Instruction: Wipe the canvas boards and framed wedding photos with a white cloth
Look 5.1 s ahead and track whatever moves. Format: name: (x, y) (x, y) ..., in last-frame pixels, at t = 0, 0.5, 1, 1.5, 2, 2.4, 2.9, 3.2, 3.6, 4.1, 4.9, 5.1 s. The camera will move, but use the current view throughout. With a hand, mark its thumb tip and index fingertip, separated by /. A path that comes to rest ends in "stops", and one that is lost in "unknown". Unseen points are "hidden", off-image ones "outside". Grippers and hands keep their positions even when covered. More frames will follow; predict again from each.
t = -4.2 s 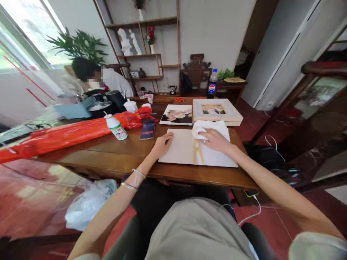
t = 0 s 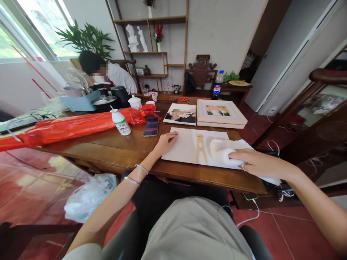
white cloth: (232, 153) (221, 134) (225, 137) (226, 150) (224, 133) (230, 159) (221, 133) (228, 150) (220, 133) (206, 152) (203, 139) (200, 136)
right hand: (244, 163)/(227, 160) (220, 148)/(211, 145) (214, 150)/(214, 151) (220, 171)/(220, 172) (212, 142)/(212, 142) (231, 180)/(222, 182) (210, 144)/(212, 145) (223, 167)/(223, 170) (209, 142)/(212, 144) (204, 174)/(196, 173) (196, 148)/(192, 147) (189, 148)/(185, 145)

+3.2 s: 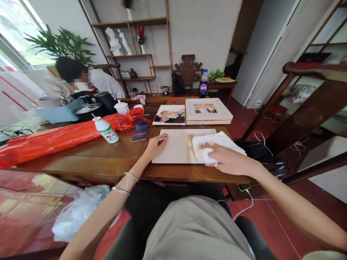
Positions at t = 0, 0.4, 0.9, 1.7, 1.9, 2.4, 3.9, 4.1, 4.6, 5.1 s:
white cloth: (216, 145) (208, 130) (195, 150) (192, 137) (189, 134) (187, 135) (203, 130) (219, 132) (209, 128) (212, 134)
right hand: (212, 162)/(213, 166) (198, 140)/(202, 141) (195, 171)/(187, 172) (186, 147)/(182, 146) (179, 147)/(175, 145) (175, 146)/(171, 143) (197, 132)/(194, 133) (212, 135)/(210, 135) (209, 140)/(202, 142) (209, 149)/(205, 147)

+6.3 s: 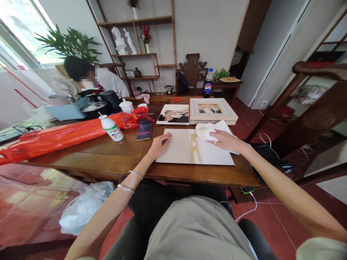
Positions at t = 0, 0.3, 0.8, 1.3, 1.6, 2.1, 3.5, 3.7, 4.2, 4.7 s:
white cloth: (214, 131) (218, 154) (207, 130) (206, 145) (203, 131) (193, 139) (197, 149) (191, 134) (191, 129) (224, 134)
right hand: (209, 141)/(207, 140) (216, 166)/(209, 165) (199, 140)/(196, 140) (197, 150)/(192, 146) (192, 140)/(187, 137) (183, 155)/(178, 151) (186, 157)/(186, 156) (184, 139)/(180, 135) (186, 131)/(182, 131) (222, 140)/(218, 139)

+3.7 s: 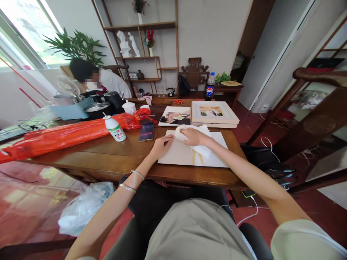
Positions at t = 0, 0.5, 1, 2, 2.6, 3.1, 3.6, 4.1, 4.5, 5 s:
white cloth: (192, 136) (193, 132) (226, 136) (217, 145) (218, 140) (216, 137) (222, 149) (210, 134) (208, 150) (203, 138)
right hand: (185, 141)/(182, 137) (187, 133)/(184, 133) (224, 143)/(220, 142) (211, 165)/(213, 162) (211, 151)/(207, 148) (209, 147)/(208, 146) (216, 159)/(215, 160) (201, 141)/(202, 140) (204, 170)/(194, 166) (199, 150)/(190, 147)

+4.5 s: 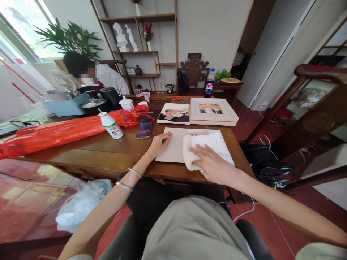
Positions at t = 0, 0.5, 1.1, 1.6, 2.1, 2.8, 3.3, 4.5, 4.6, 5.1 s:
white cloth: (206, 148) (201, 136) (196, 133) (197, 132) (183, 131) (188, 142) (180, 153) (217, 118) (222, 120) (215, 146)
right hand: (202, 168)/(192, 165) (197, 148)/(188, 145) (189, 140)/(187, 139) (184, 129)/(186, 128) (173, 129)/(174, 129) (174, 157)/(173, 152) (164, 168)/(163, 164) (230, 134)/(221, 136) (227, 135)/(218, 138) (216, 164)/(208, 165)

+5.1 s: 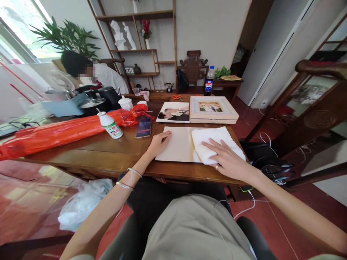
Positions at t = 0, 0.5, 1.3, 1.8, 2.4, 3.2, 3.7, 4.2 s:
white cloth: (216, 144) (214, 132) (214, 129) (218, 145) (216, 136) (214, 136) (218, 140) (206, 146)
right hand: (216, 162)/(209, 163) (204, 143)/(204, 142) (204, 137)/(204, 138) (214, 161)/(211, 162) (209, 149)/(211, 151) (207, 150)/(208, 152) (207, 146)/(211, 148) (205, 166)/(200, 169)

